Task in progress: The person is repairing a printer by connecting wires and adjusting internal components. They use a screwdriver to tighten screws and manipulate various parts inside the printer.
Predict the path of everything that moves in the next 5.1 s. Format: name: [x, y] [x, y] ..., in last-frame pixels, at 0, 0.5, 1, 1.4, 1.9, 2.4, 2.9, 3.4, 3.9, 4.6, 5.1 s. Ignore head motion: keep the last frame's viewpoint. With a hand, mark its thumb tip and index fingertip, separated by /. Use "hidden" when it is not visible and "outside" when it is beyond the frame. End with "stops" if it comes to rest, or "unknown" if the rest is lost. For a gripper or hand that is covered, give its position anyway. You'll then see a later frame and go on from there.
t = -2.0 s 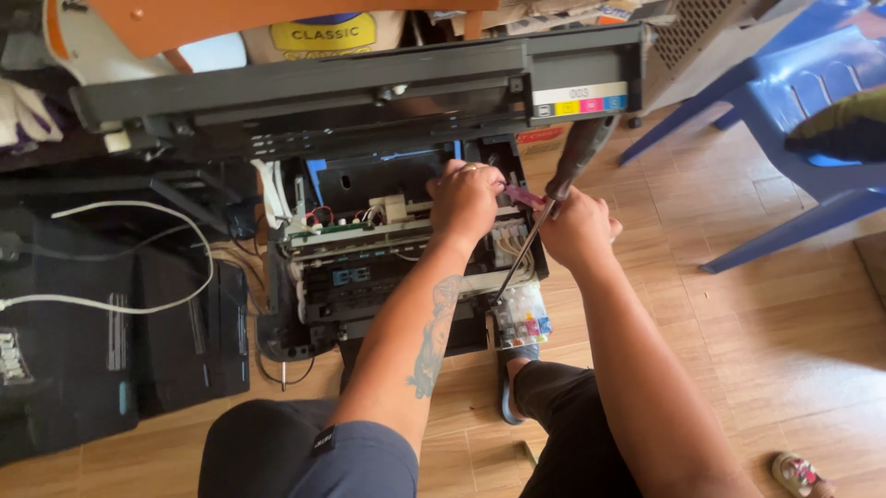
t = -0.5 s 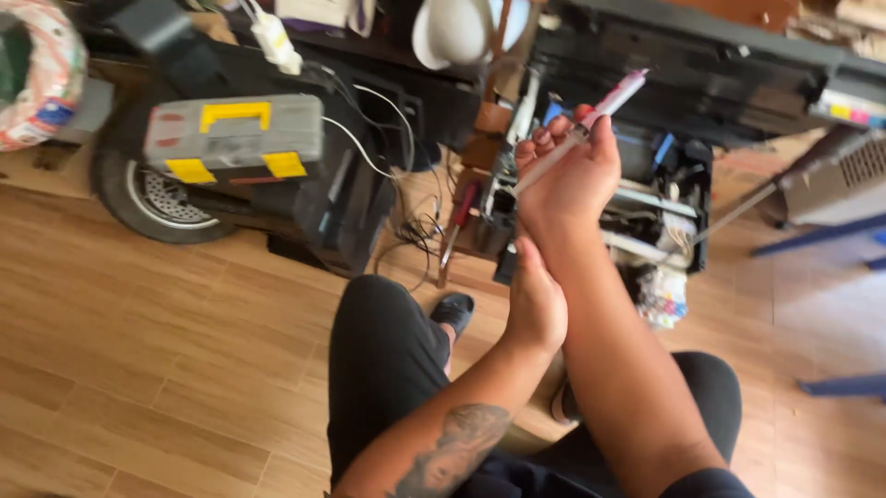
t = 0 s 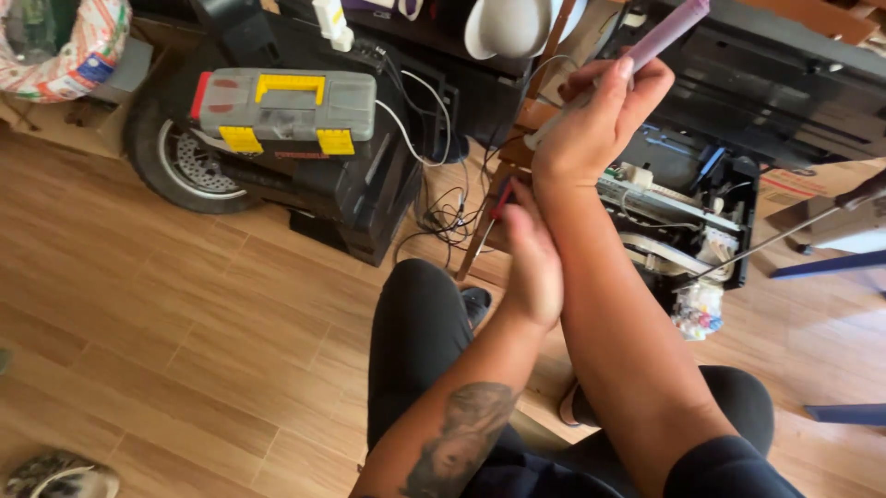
syringe with pink ink: [626, 66] [592, 92] [570, 92] [430, 104] [395, 107] [320, 77] [328, 94] [292, 84] stops
left hand: [500, 205]/[527, 171] [427, 219]/[503, 183] [457, 222]/[468, 191] [430, 118]/[430, 106] [398, 110]/[401, 109] [333, 77]/[323, 61] [356, 94]/[343, 59] [673, 295]/[649, 292] [777, 387]/[751, 364] [688, 264]/[687, 256] [694, 224]/[682, 231]
right hand: [630, 59]/[624, 54] [624, 77]/[596, 76] [594, 76]/[576, 75] [438, 120]/[434, 118] [404, 130]/[399, 126] [449, 196]/[453, 167] [513, 199]/[509, 190] [723, 144]/[715, 143] outside [766, 247]/[765, 244] [719, 260]/[725, 251]

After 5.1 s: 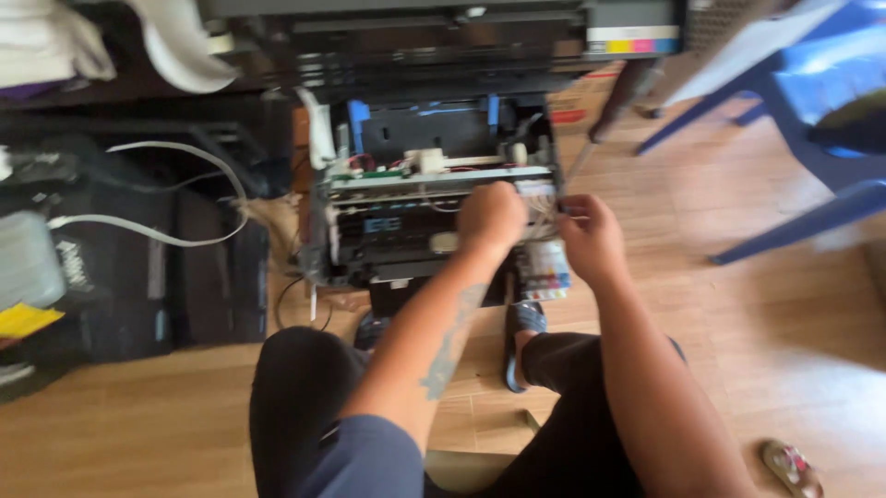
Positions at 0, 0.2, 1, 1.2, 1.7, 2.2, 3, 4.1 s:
print head carriage with white ink tubes: [534, 202] [532, 202] [394, 215] stops
left hand: [516, 198]/[511, 207] [516, 200]/[509, 208] [365, 205]/[365, 211] [376, 203]/[369, 208] [476, 233]/[489, 229] stops
right hand: [558, 220]/[560, 206] [556, 219]/[561, 205] [567, 219]/[564, 208] [565, 220]/[562, 209] [559, 239]/[542, 215] [568, 236]/[547, 208] [570, 223]/[565, 202] [597, 203]/[594, 198]

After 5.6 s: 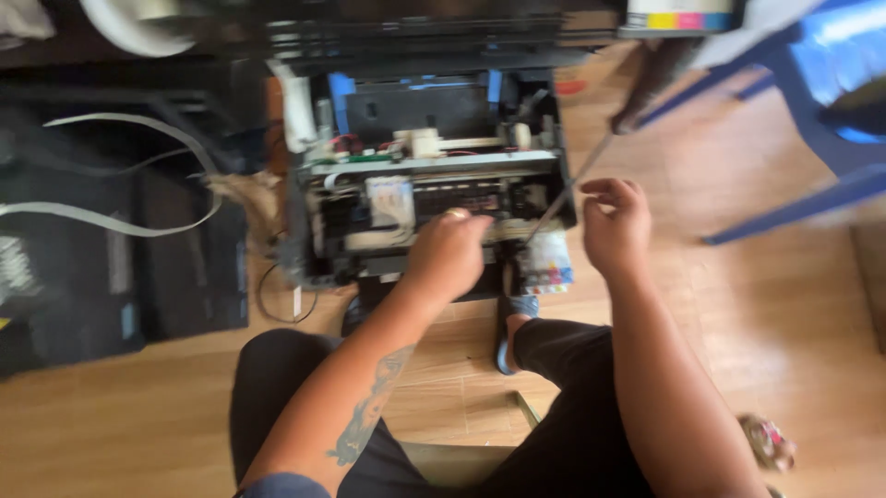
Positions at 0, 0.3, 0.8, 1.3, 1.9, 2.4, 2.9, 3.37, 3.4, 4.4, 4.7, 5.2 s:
left hand: [473, 235]/[491, 219] [440, 262]/[456, 237] [164, 348]/[158, 319] [132, 316]/[123, 298] [499, 215]/[502, 217] [501, 216]/[518, 220] [500, 222]/[513, 228] [501, 220]/[512, 229] [501, 220]/[513, 229] [505, 220]/[511, 228] [505, 222]/[508, 228] [507, 222]/[515, 224]
right hand: [595, 203]/[590, 194] [638, 213]/[638, 209] [389, 278]/[393, 276] [438, 299]/[439, 293] [572, 242]/[549, 230] [562, 241]/[551, 222] [557, 242]/[547, 222] [557, 244]/[549, 226] [557, 244]/[549, 227] [560, 248]/[546, 232] stops

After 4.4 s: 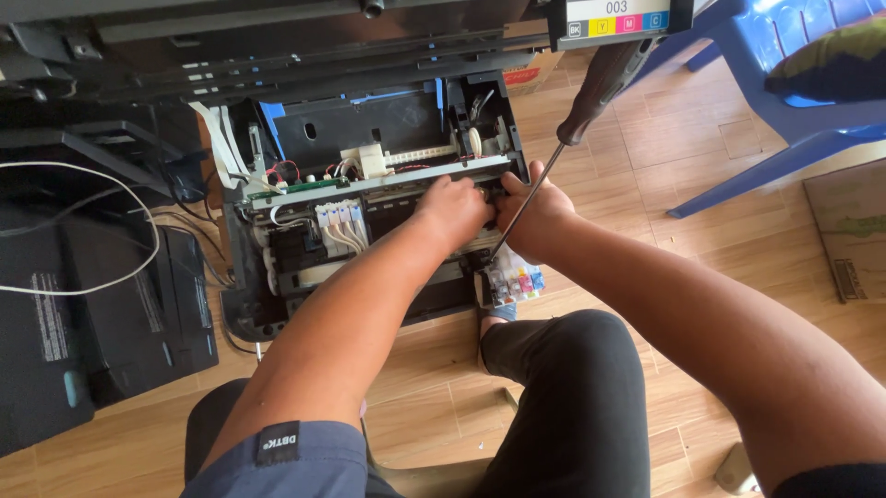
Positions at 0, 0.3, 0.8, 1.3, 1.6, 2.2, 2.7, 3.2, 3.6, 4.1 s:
left hand: [472, 217]/[479, 224] [472, 219]/[477, 224] [475, 218]/[483, 219] [472, 210]/[473, 213] [443, 209]/[448, 212] [472, 207]/[480, 207] [474, 203]/[475, 208] [477, 199]/[480, 205] stops
right hand: [528, 241]/[513, 225] [528, 243]/[513, 225] [526, 244]/[516, 227] [517, 238]/[510, 224] [529, 235]/[509, 216] [556, 243]/[548, 232] [552, 245]/[540, 231] [563, 235]/[553, 215] stops

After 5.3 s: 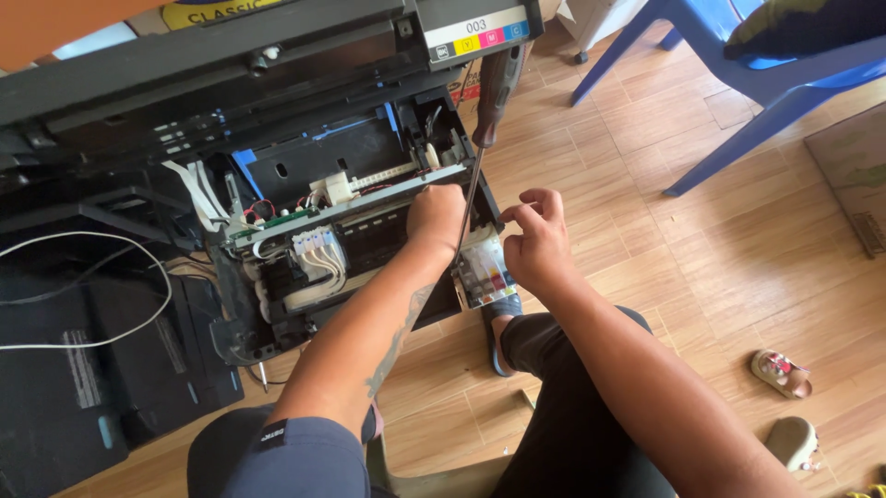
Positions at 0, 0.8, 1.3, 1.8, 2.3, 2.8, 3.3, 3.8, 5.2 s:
left hand: [455, 203]/[457, 209] [455, 203]/[459, 206] [456, 199]/[460, 195] [454, 208]/[455, 208] [449, 210]/[451, 209] [445, 220]/[450, 220] [449, 221]/[455, 216] [450, 220]/[455, 217] [460, 217]/[461, 215]
right hand: [522, 235]/[507, 217] [521, 237]/[506, 221] [507, 230]/[495, 217] [465, 206]/[468, 204] [467, 206]/[468, 203] [467, 209]/[470, 208] [470, 211]/[472, 212] [472, 211]/[477, 214] [480, 214]/[479, 194]

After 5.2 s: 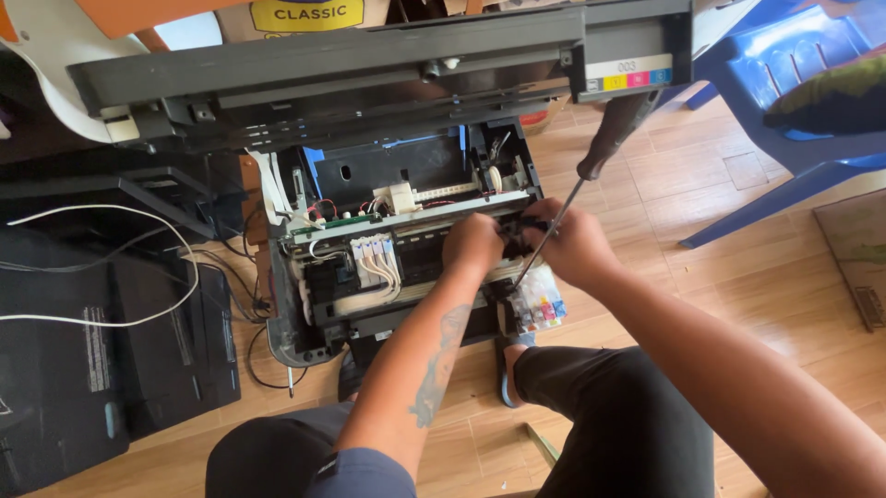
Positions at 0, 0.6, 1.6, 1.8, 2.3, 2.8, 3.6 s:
small black printer part: [533, 225] [583, 252] [429, 302] [353, 271] [19, 274] outside hidden
left hand: [501, 236]/[499, 235] [459, 280]/[456, 263] [297, 335]/[351, 300] [254, 370]/[304, 316] outside/[134, 456] outside outside
right hand: [528, 237]/[529, 217] [596, 247]/[586, 231] [450, 299]/[426, 274] [368, 273]/[346, 248] [27, 273]/[13, 244] outside unknown

